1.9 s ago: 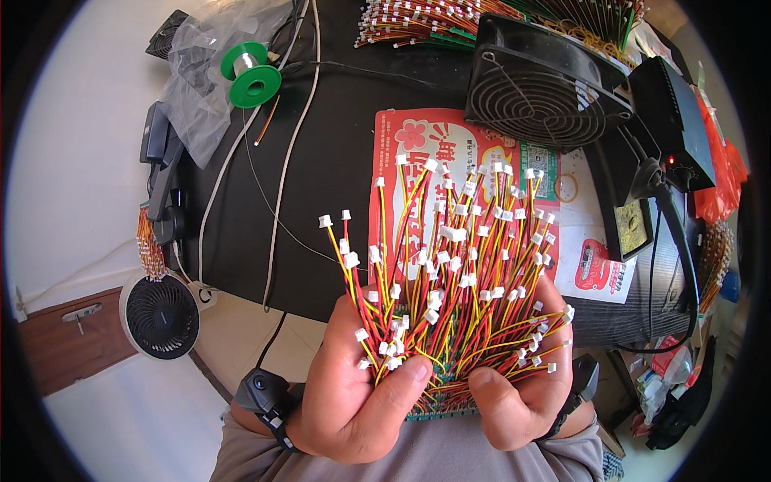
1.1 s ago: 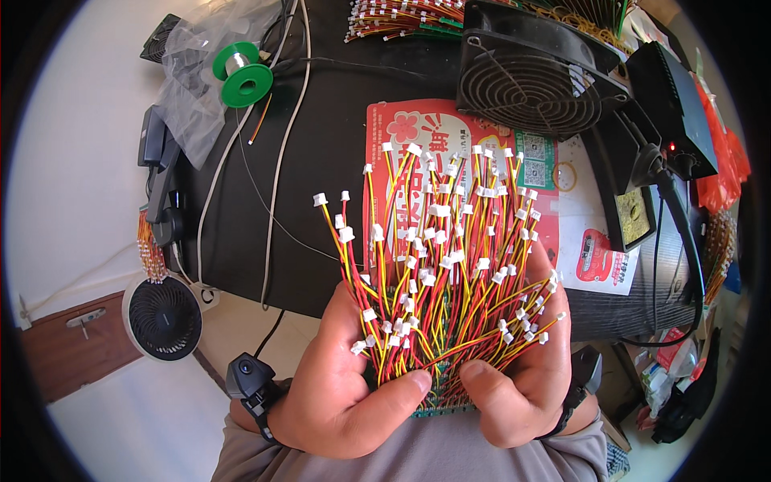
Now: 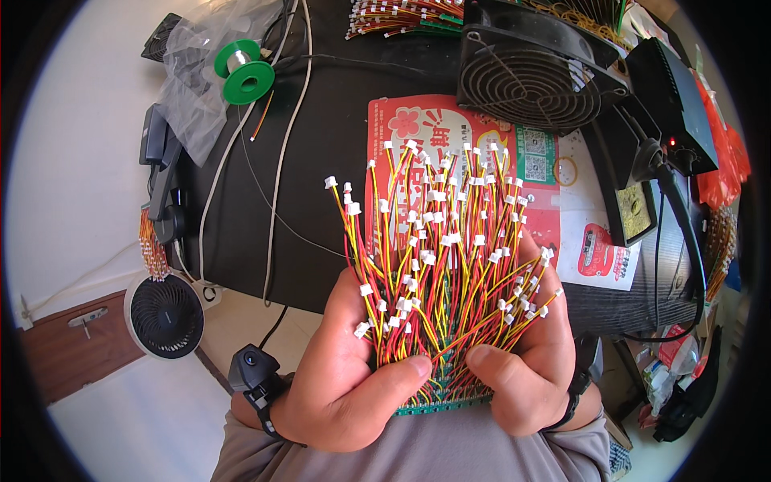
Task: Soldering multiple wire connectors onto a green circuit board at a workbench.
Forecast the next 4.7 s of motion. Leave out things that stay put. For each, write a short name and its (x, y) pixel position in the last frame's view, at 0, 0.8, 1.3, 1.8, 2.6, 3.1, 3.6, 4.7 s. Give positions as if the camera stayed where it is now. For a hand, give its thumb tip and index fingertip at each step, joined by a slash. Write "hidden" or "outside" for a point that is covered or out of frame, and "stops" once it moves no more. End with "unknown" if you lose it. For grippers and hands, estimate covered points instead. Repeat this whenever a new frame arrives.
left hand: (419, 365)/(398, 244) (420, 355)/(404, 244) (421, 352)/(410, 247) (419, 350)/(418, 250) (418, 344)/(420, 251) (415, 341)/(419, 249) (418, 343)/(416, 246) (370, 312)/(385, 237)

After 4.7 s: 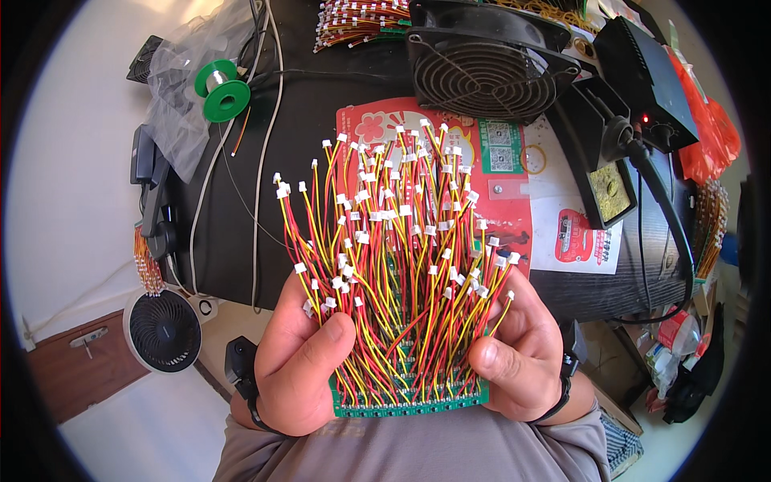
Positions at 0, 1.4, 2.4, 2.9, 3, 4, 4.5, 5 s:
green circuit board with wired connectors: (404, 301) (359, 285) (386, 318) hidden hidden (719, 220) (713, 226) (713, 226)
green circuit board with wired connectors: (147, 259) (147, 259) (147, 259) (147, 259) (147, 259) (147, 259) (140, 244) (164, 248)
left hand: (333, 305)/(350, 237) (394, 356)/(383, 285) (431, 371)/(422, 299) (410, 363)/(372, 250) (404, 343)/(357, 241) (413, 309)/(404, 284) (142, 253)/(124, 247) (158, 243)/(140, 228)
right hand: (470, 352)/(464, 243) (393, 337)/(437, 286) (428, 363)/(469, 269) (657, 351)/(734, 314) unknown

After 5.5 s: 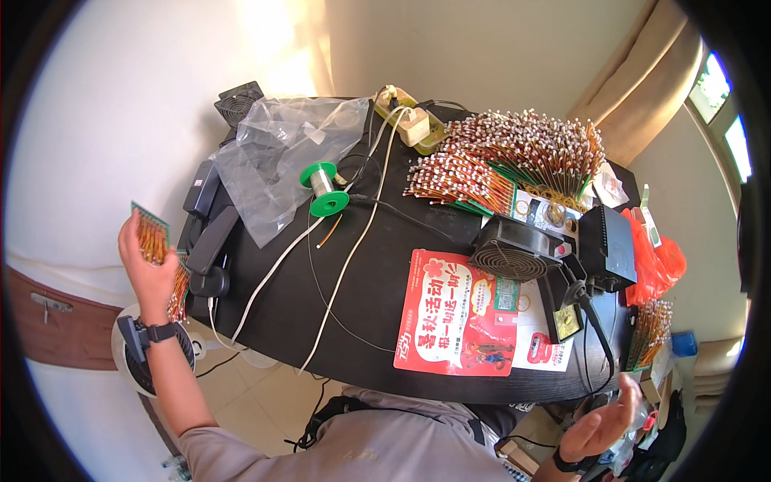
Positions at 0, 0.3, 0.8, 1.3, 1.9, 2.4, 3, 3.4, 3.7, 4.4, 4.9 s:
green circuit board with wired connectors: (152, 237) (415, 343) (446, 347) (449, 352) (449, 349) (453, 349) (451, 344) stops
black soldering iron: (592, 317) (592, 317) (592, 317) (586, 327) (600, 336) (599, 324) stops
left hand: (166, 250)/(139, 209) (413, 373)/(441, 324) (457, 381)/(476, 344) (461, 382)/(469, 346) (458, 378)/(466, 344) (470, 379)/(473, 346) (475, 365)/(474, 340) (465, 372)/(467, 348) (443, 365)/(446, 353) (427, 376)/(438, 347) (421, 364)/(426, 336)
right hand: (599, 421)/(635, 385) (582, 382)/(588, 355) (615, 341)/(606, 322) (578, 356)/(596, 340) (611, 352)/(608, 339) (595, 331)/(585, 315) (486, 372)/(491, 345) (483, 375)/(483, 355) (467, 372)/(470, 354) (462, 374)/(465, 356) (462, 378)/(473, 358)

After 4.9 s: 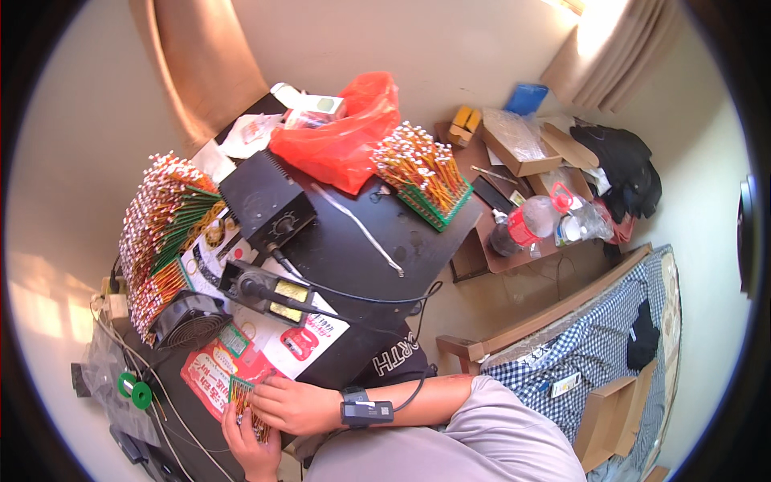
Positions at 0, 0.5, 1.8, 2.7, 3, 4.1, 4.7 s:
large cola bottle with red label: (530, 223) (530, 223) (545, 244) hidden hidden hidden hidden
left hand: (272, 425)/(246, 411) (289, 433)/(243, 420) (293, 432)/(241, 419) (313, 448)/(271, 438) (217, 476)/(199, 475) (155, 471)/(139, 467) (170, 475)/(147, 473)
right hand: (277, 420)/(261, 406) (491, 265)/(517, 263) (515, 253)/(549, 255) (504, 231)/(541, 232) unknown

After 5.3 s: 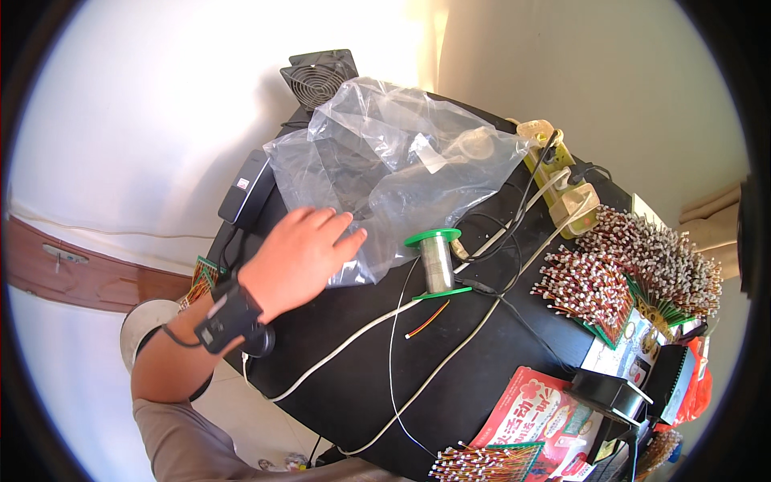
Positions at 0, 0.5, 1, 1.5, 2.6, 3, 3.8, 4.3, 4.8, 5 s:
clear plastic bag: (385, 169) (449, 115) (435, 92) (393, 151) stops
left hand: (326, 246)/(357, 224) (387, 81)/(383, 80) (347, 75)/(344, 76) (278, 380)/(233, 335) (314, 423)/(304, 405) (395, 435)/(397, 419) (416, 435)/(404, 414) stops

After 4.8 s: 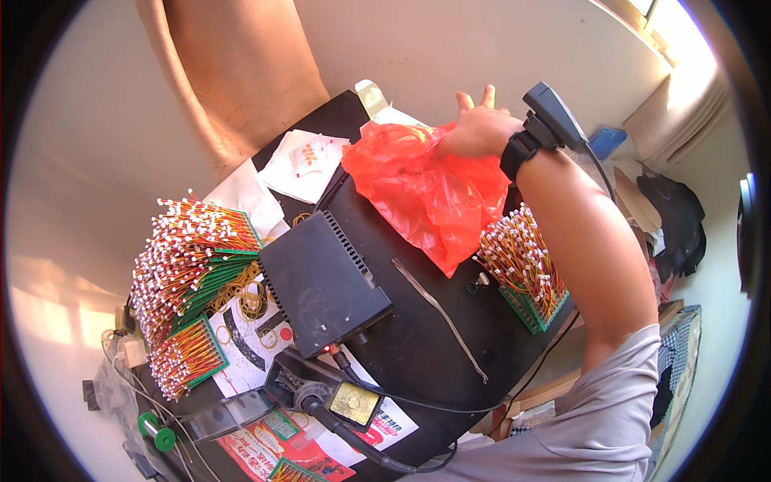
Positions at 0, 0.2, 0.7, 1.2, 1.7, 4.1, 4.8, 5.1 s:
red plastic bag with small boxes: (428, 190) (428, 190) (388, 83) (398, 146) (381, 184) stops
right hand: (441, 154)/(460, 98) (435, 149)/(455, 132) (452, 34)/(442, 37) (401, 89)/(395, 96) (419, 129)/(424, 76) (277, 312)/(263, 301) (283, 303)/(265, 291) (526, 320)/(516, 308)

